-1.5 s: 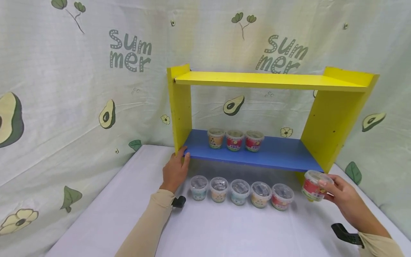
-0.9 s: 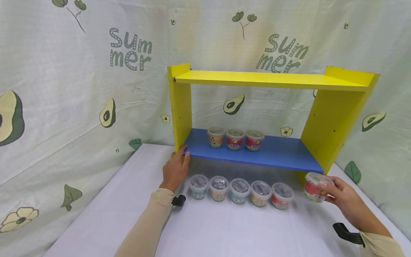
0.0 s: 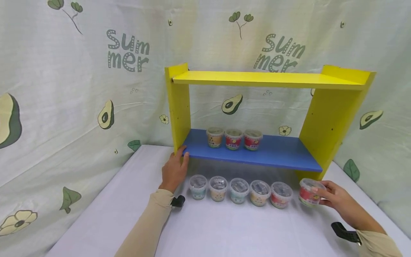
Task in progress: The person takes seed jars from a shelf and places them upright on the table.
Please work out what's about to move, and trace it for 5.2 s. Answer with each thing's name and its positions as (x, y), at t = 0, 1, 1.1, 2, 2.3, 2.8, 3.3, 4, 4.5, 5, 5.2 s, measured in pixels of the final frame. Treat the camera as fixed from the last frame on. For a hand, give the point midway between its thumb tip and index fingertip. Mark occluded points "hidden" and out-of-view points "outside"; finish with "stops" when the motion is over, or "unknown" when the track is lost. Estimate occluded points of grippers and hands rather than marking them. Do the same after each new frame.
clear seed jar with red label: (311, 192) (305, 196) stops
right hand: (319, 189) (314, 192) (314, 193) (312, 194) (311, 194) (312, 195) (312, 194) (324, 186) (323, 182) (310, 173) (306, 168)

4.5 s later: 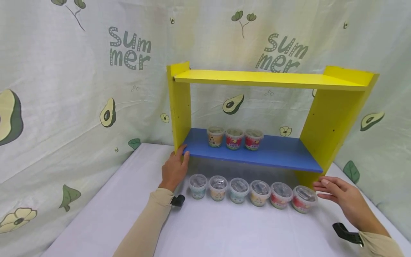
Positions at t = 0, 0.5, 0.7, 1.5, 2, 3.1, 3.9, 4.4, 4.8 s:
clear seed jar with red label: (254, 139) (254, 139) (254, 139) (254, 139) (254, 139) (254, 140) (257, 138) (261, 138) (263, 138)
right hand: (323, 183) (310, 175) (306, 169) (291, 145) (277, 140) (257, 136) (262, 133) (267, 133) (269, 132)

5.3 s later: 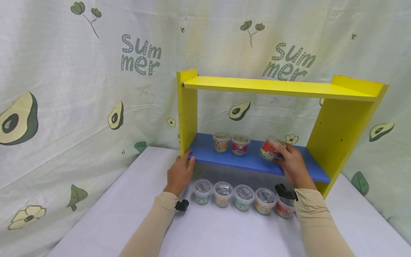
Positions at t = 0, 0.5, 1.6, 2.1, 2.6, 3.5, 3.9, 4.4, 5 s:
clear seed jar with red label: (271, 148) (274, 153) (246, 165) (230, 175) (217, 188) (203, 207) stops
right hand: (277, 143) (278, 148) (249, 161) (232, 170) (218, 183) (203, 203) (203, 204) (202, 206) (199, 206)

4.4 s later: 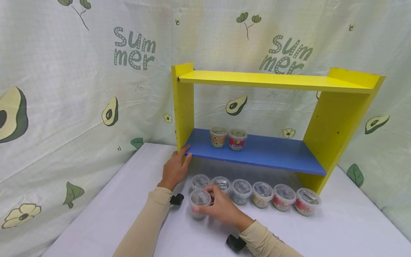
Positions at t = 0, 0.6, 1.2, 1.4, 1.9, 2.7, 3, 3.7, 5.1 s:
right hand: (200, 202) (197, 202) (197, 202) (197, 202) (197, 202) (197, 202) (200, 199) (213, 190) (249, 135)

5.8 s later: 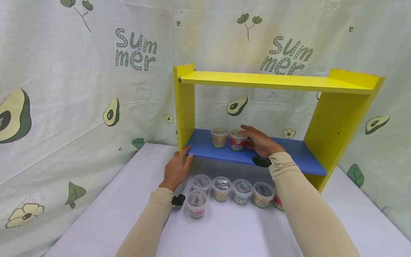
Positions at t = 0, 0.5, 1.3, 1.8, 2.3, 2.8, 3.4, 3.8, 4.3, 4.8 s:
clear seed jar with red label: (238, 140) (238, 141) (242, 139) (250, 136) (250, 138) (250, 145) (245, 155) (240, 164) (234, 174) (234, 180)
right hand: (243, 129) (242, 135) (248, 133) (258, 130) (257, 133) (258, 142) (251, 151) (245, 161) (239, 171) (238, 176)

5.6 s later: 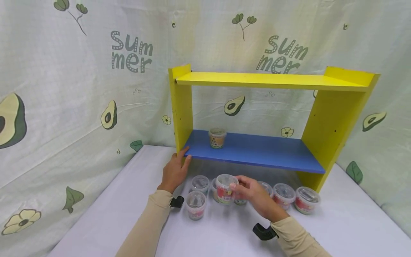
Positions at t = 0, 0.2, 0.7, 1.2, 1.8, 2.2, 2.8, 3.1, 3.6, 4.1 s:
clear seed jar with red label: (226, 189) (225, 191) (224, 195) (221, 199) (220, 204) (219, 207) stops
right hand: (231, 185) (231, 186) (229, 190) (226, 196) (224, 199) (222, 204) stops

